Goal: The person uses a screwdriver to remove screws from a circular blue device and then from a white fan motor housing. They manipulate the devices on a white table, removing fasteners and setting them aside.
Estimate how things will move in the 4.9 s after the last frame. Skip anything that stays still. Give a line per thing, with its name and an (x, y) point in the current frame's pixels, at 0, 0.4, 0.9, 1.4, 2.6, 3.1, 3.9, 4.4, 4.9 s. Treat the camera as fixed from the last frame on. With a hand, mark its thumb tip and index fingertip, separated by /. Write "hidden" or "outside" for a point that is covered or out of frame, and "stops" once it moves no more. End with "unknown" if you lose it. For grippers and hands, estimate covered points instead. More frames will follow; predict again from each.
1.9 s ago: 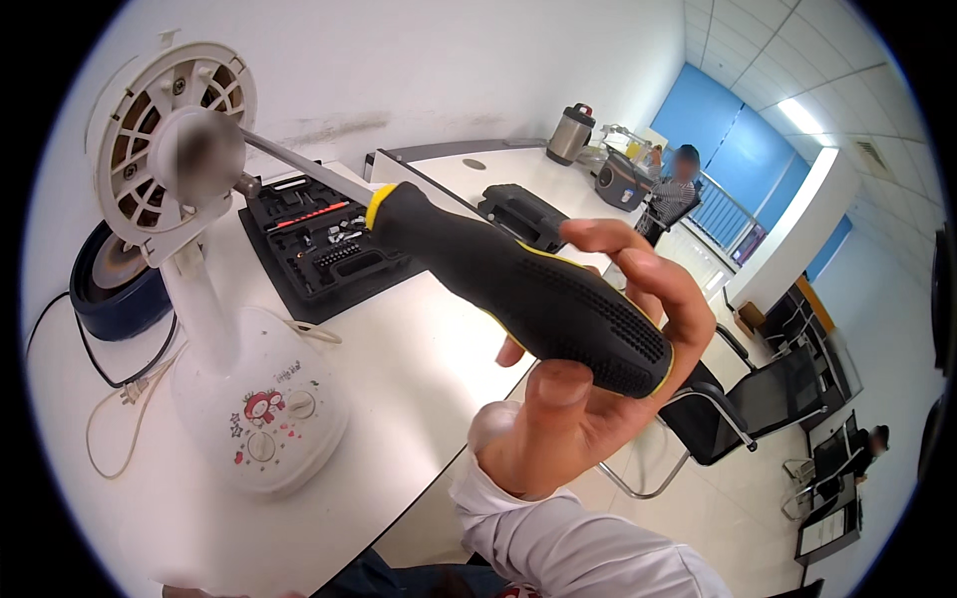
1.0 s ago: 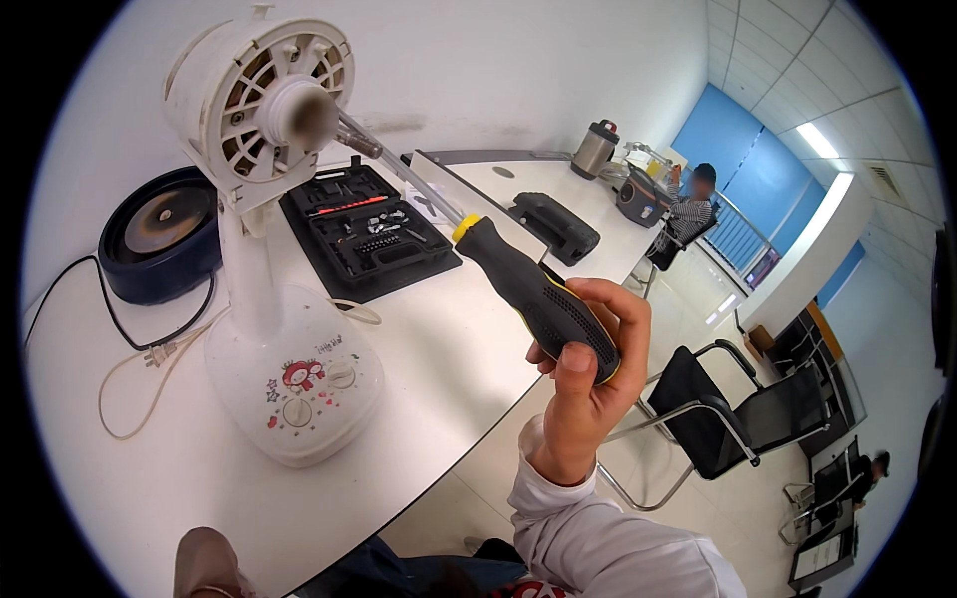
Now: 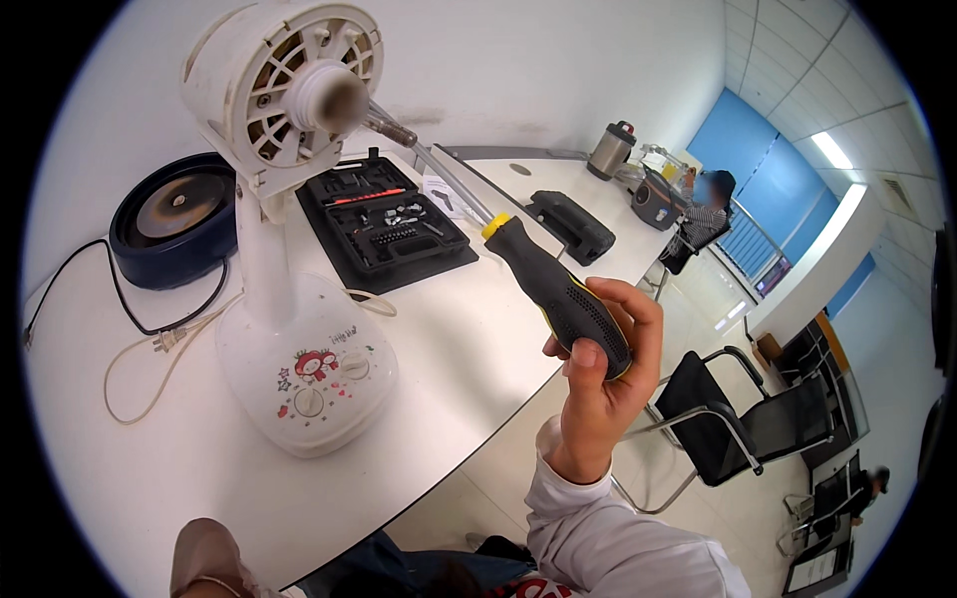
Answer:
black and yellow screwdriver: (516, 251) (514, 251) (512, 251) (525, 247) (560, 190) (549, 196) (539, 192) (550, 174) (546, 194)
left hand: outside/(423, 594) outside/(422, 579) outside/(406, 586) outside (236, 320)/(233, 282) (265, 335)/(287, 261) (277, 362)/(293, 320) (291, 355)/(291, 316) (315, 349)/(297, 309)
right hand: (560, 338)/(593, 284) (534, 340)/(583, 285) (554, 341)/(587, 288) (555, 339)/(599, 287) (680, 272)/(682, 226) (600, 283)/(672, 225) (650, 231)/(634, 237) (663, 290)/(678, 215) (464, 197)/(511, 143)

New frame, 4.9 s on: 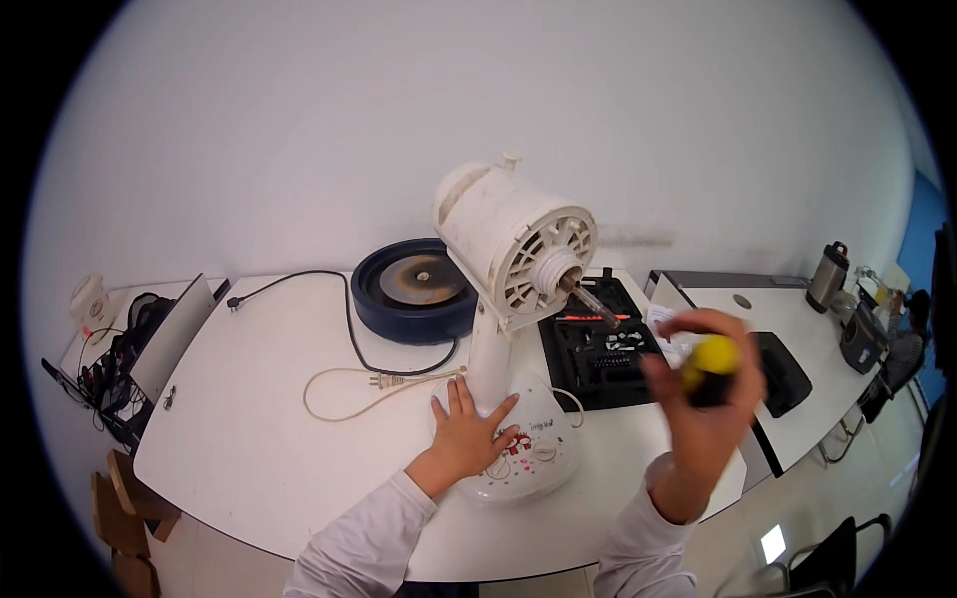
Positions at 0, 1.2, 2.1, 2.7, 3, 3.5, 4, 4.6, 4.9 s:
black and yellow screwdriver: (707, 371) (739, 520) (653, 509) (644, 566) (610, 582) (687, 502) (623, 445) (603, 436) (583, 441)
white desk fan body: (490, 344) (500, 341) (511, 341) (495, 338) (509, 334) (499, 342) stops
left hand: (515, 431)/(512, 396) (496, 427)/(504, 406) (500, 424)/(517, 403) (483, 411)/(493, 396) (466, 385)/(473, 382) (448, 401)/(436, 352) (447, 406)/(440, 360) stops
right hand: (650, 364)/(688, 328) (709, 575)/(818, 488) (629, 536)/(683, 501) (646, 587)/(686, 558) outside/(638, 581) (691, 552)/(724, 522) (629, 505)/(670, 503) (603, 496)/(652, 490) (590, 526)/(659, 520)

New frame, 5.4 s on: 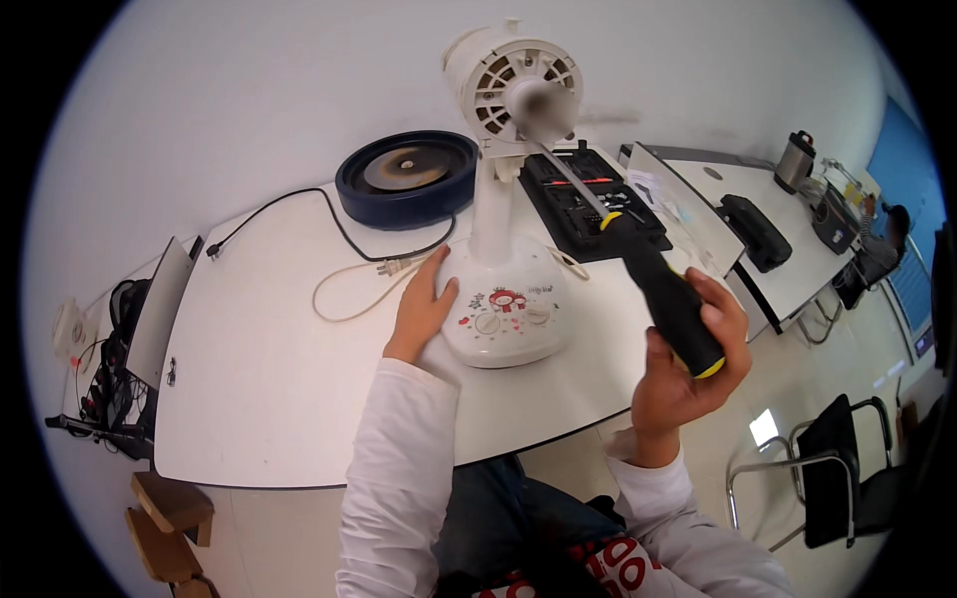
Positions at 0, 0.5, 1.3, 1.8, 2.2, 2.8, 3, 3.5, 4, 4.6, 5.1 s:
black and yellow screwdriver: (625, 239) (682, 270) (651, 241) (622, 238) (632, 234) (619, 241) (618, 241) (607, 243) (597, 249) (606, 244) (610, 244)
left hand: (454, 283)/(444, 247) (456, 283)/(448, 250) (429, 284)/(427, 254) (451, 284)/(445, 251) (453, 283)/(445, 250) (453, 284)/(447, 252) (453, 283)/(445, 251) (455, 282)/(446, 250) (456, 282)/(447, 252) (467, 288)/(463, 263) (468, 288)/(464, 263)
right hand: (635, 327)/(703, 307) (675, 309)/(734, 283) (613, 301)/(696, 269) (603, 321)/(671, 291) (643, 308)/(704, 278) (614, 321)/(681, 297) (609, 323)/(680, 303) (599, 327)/(663, 300) (618, 373)/(639, 306) (631, 341)/(661, 292) (624, 345)/(662, 293)

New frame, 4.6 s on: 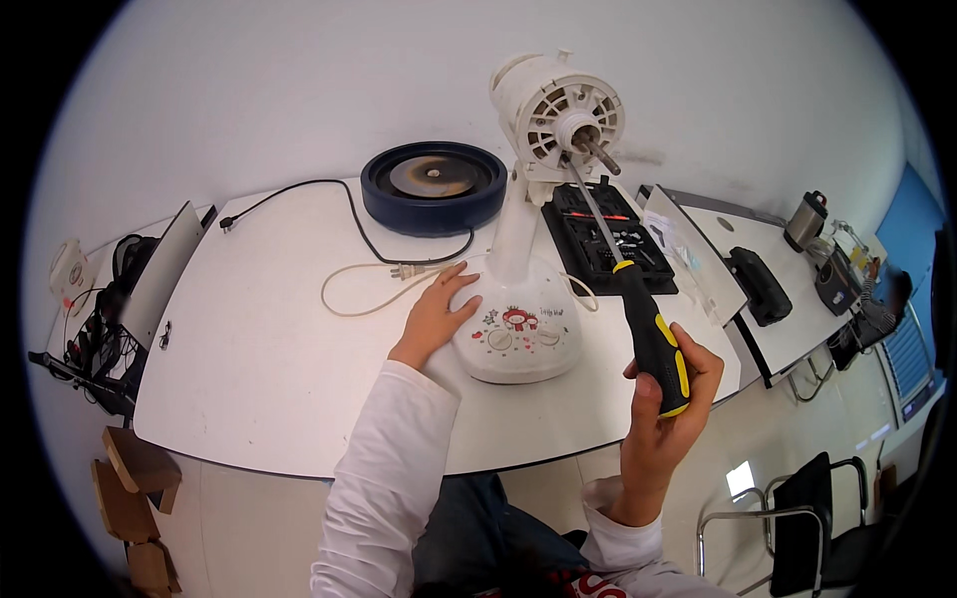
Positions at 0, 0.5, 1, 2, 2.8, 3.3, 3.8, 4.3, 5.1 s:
black and yellow screwdriver: (630, 280) (632, 280) (633, 277) (634, 280) (644, 279) (642, 278) (651, 279) (650, 280) (656, 271)
right hand: (642, 372)/(673, 330) (633, 376)/(674, 332) (636, 368)/(680, 322) (623, 393)/(655, 333) (656, 376)/(703, 315) (649, 378)/(694, 314) (662, 373)/(700, 321) (656, 366)/(724, 315) (673, 354)/(742, 329)

